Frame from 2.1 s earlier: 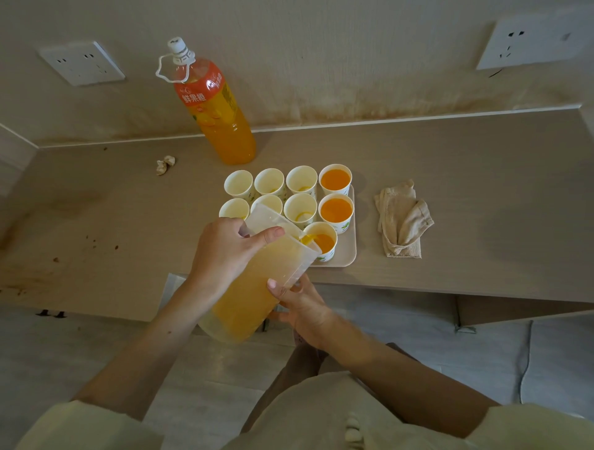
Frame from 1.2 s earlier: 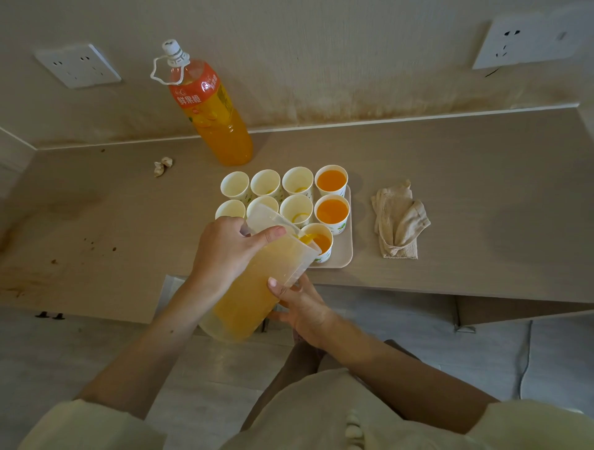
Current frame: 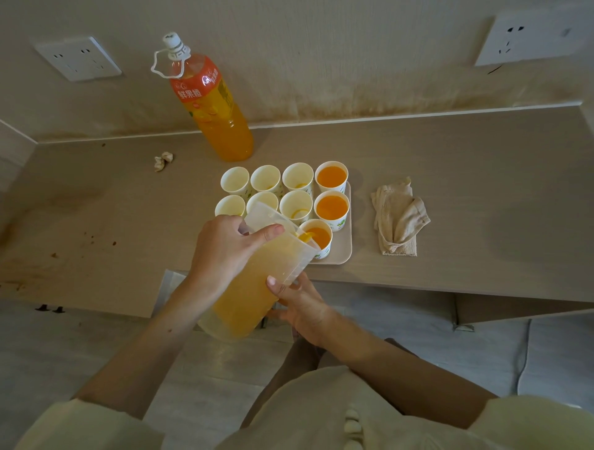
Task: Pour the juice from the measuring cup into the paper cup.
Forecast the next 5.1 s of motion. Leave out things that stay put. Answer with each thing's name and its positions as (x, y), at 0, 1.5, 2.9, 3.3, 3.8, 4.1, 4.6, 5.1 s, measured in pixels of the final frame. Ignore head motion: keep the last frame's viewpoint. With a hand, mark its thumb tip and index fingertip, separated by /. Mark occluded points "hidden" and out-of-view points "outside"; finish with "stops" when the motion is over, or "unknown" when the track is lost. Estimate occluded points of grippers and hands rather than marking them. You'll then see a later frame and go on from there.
translucent plastic measuring cup: (255, 271) (253, 271) (257, 264) (257, 258) (234, 275) (228, 282) (227, 279) (226, 276)
left hand: (282, 223)/(243, 243) (280, 223)/(240, 242) (279, 218)/(237, 236) (262, 224)/(220, 242) (225, 231)/(194, 262) (218, 237)/(192, 267) (223, 231)/(194, 258) (226, 227)/(196, 253)
right hand: (262, 280)/(274, 259) (258, 283)/(269, 260) (259, 274)/(275, 254) (253, 272)/(276, 248) (233, 285)/(255, 262) (228, 293)/(245, 273) (228, 287)/(242, 274) (227, 285)/(239, 271)

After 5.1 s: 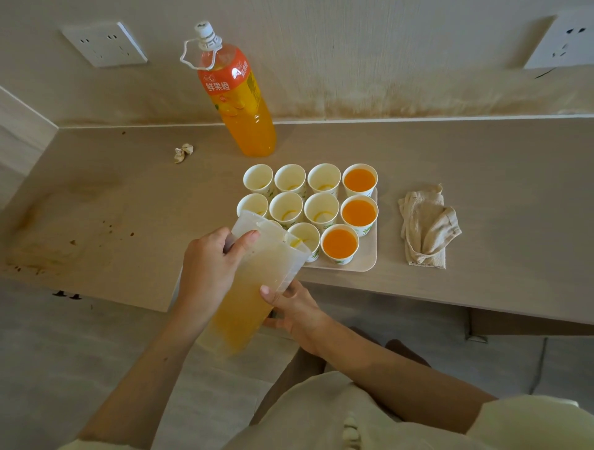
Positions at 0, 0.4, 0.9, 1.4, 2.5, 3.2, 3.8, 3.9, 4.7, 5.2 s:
left hand: (255, 231)/(224, 258) (254, 230)/(223, 257) (255, 227)/(224, 254) (255, 226)/(223, 252) (255, 224)/(224, 249) (256, 223)/(227, 248) stops

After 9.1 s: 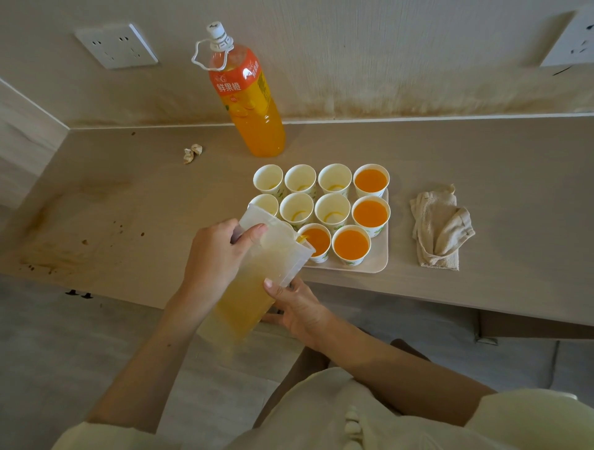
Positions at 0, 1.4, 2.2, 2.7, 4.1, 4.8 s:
translucent plastic measuring cup: (254, 276) (270, 231) (274, 217) stops
left hand: (264, 224)/(236, 248) (280, 179)/(247, 198) (298, 166)/(264, 180) stops
right hand: (258, 284)/(262, 267) (271, 239)/(283, 230) (279, 224)/(285, 219) (277, 222)/(284, 218) (278, 221)/(281, 215) (277, 223)/(279, 216)

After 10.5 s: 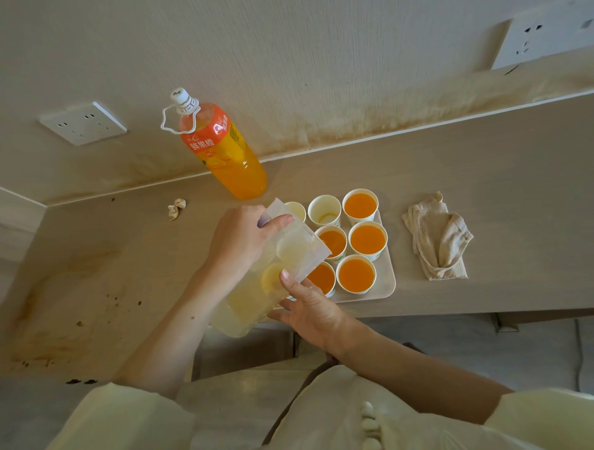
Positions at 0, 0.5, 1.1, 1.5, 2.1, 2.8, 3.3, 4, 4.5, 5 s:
translucent plastic measuring cup: (267, 268) (266, 268) (267, 268) (266, 268) (268, 272) (273, 295) (296, 308) (303, 306) (305, 304) (297, 314)
left hand: (291, 213)/(260, 232) (290, 212)/(260, 233) (291, 211)/(261, 232) (290, 211)/(259, 232) (279, 217)/(249, 241) (290, 247)/(255, 269) (323, 249)/(285, 266) (338, 244)/(299, 259) (339, 243)/(301, 259) (312, 262)/(279, 286)
right hand: (276, 278)/(271, 261) (274, 278)/(270, 262) (275, 277)/(270, 260) (275, 279)/(269, 262) (272, 283)/(276, 264) (275, 315)/(285, 281) (309, 324)/(298, 291) (318, 319)/(298, 292) (319, 319)/(297, 291) (303, 330)/(300, 297)

